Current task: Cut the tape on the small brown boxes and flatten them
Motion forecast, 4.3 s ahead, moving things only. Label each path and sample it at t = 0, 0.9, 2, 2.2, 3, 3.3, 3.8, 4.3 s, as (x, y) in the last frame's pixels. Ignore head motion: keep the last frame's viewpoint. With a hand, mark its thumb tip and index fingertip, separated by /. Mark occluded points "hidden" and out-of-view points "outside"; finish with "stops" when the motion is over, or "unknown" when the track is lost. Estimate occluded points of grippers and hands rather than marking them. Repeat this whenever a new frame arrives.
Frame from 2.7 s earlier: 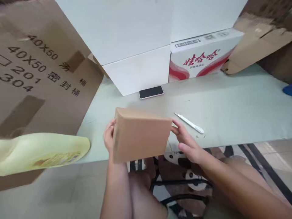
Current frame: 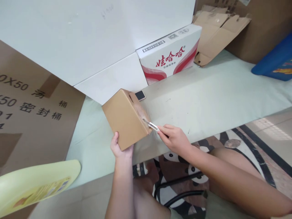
small brown cardboard box: (126, 119) (128, 118) (129, 124) (132, 122) (134, 120) (134, 118) (135, 116) (128, 115)
white utility knife: (155, 128) (156, 127) (155, 144) (160, 139) (171, 129) (170, 131) (176, 125) (184, 118)
left hand: (115, 132)/(118, 127) (112, 133)/(119, 127) (112, 135)/(124, 129) (113, 139)/(125, 128) (120, 134)/(124, 126) (121, 132)/(125, 125) (115, 133)/(124, 122) (111, 132)/(122, 120)
right hand: (159, 132)/(154, 132) (168, 130)/(157, 126) (164, 144)/(151, 140) (169, 142)/(157, 139) (154, 142)/(160, 131) (154, 137)/(160, 134) (169, 124)/(168, 123) (168, 124)/(167, 118)

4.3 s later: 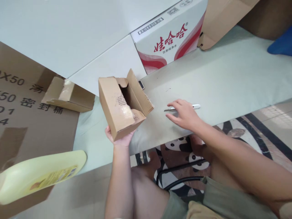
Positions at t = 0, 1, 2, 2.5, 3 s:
small brown cardboard box: (124, 106) (127, 105) (131, 109) (133, 110) (135, 110)
left hand: (108, 124)/(119, 111) (109, 121)/(111, 114) (119, 124)/(113, 119) (120, 126)/(123, 119) (123, 129)/(124, 122)
right hand: (167, 114)/(166, 108) (152, 128)/(147, 118) (154, 123)/(151, 117) (154, 125)/(154, 105) (154, 127)/(153, 105)

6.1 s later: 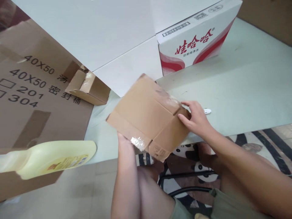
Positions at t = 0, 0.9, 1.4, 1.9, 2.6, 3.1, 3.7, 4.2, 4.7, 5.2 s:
small brown cardboard box: (148, 117) (165, 111) outside (262, 3) stops
small brown cardboard box: (89, 88) (89, 88) (89, 88) (89, 88) (92, 91) (128, 118) (150, 121) (150, 122) (147, 116) (151, 124)
left hand: (121, 117)/(127, 119) (110, 127)/(111, 124) (110, 124)/(111, 126) (107, 124)/(108, 127) (101, 133)/(99, 135) (91, 138)/(92, 135) (99, 126)/(114, 118) (112, 118)/(121, 116) (112, 119)/(119, 119) (122, 117)/(126, 112)
right hand: (179, 114)/(180, 105) (166, 127)/(169, 124) outside unknown

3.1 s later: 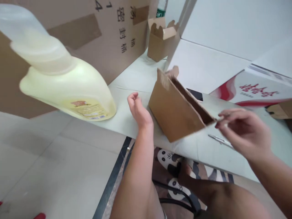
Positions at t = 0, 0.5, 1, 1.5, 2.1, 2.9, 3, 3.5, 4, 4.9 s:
white utility knife: (222, 141) (222, 141) (222, 141) (222, 141) (222, 141) (222, 141) (222, 141) (222, 141) (210, 133) (238, 128)
small brown cardboard box: (179, 106) (203, 124) (202, 124) (200, 117) (198, 126) (189, 104) (192, 103) (190, 112) (179, 94) (184, 120)
left hand: (138, 98)/(139, 95) (187, 95)/(193, 98) (193, 98)/(192, 101) (194, 98)/(192, 103) (199, 103)/(194, 101) (188, 98)/(185, 101) (193, 99)/(189, 101) (200, 114)/(190, 111) (186, 97)/(191, 97) (193, 112)/(194, 111)
right hand: (216, 122)/(220, 124) (246, 147)/(249, 137) (257, 140)/(266, 138) (255, 139)/(249, 124) (247, 146)/(230, 134) (221, 140)/(225, 122) (222, 141)/(228, 121) (225, 138)/(219, 122) (225, 136)/(219, 134) (275, 137)/(264, 126)

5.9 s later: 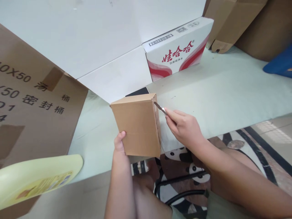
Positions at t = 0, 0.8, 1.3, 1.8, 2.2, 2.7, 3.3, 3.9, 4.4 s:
white utility knife: (165, 112) (168, 115) (194, 116) (204, 109) (205, 110) (203, 111) (206, 110) (201, 111) (207, 108)
small brown cardboard box: (137, 125) (131, 126) (136, 124) (141, 131) (143, 135) (144, 135) (143, 135) (146, 138) (146, 137)
left hand: (122, 132)/(128, 126) (108, 133)/(123, 124) (115, 125)/(130, 122) (120, 131)/(133, 127) (121, 132)/(132, 128) (121, 133)/(132, 128) (122, 133)/(132, 128) (124, 133)/(134, 130) (124, 134)/(134, 130)
right hand: (168, 116)/(162, 110) (171, 120)/(162, 114) (179, 112)/(173, 106) (180, 110)/(175, 113) (176, 112)/(176, 117) (175, 112)/(176, 117) (178, 109)/(177, 114) (176, 108)/(175, 113) (187, 99)/(183, 101)

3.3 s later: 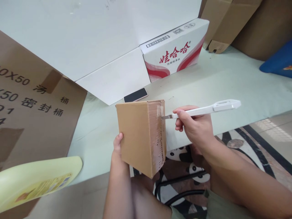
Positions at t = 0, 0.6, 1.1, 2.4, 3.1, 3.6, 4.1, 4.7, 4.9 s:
white utility knife: (201, 111) (197, 112) (203, 108) (170, 119) stops
small brown cardboard box: (142, 136) (145, 139) (144, 137) (140, 117) (147, 113) (137, 116) (134, 117) (132, 117) (136, 116)
right hand: (174, 110)/(174, 115) (172, 109)/(171, 113) (183, 100)/(179, 102) (163, 128)/(156, 116) (161, 120)/(156, 108) (152, 131)/(146, 120) (152, 134)/(145, 120) (154, 133)/(150, 122) (156, 128)/(154, 115)

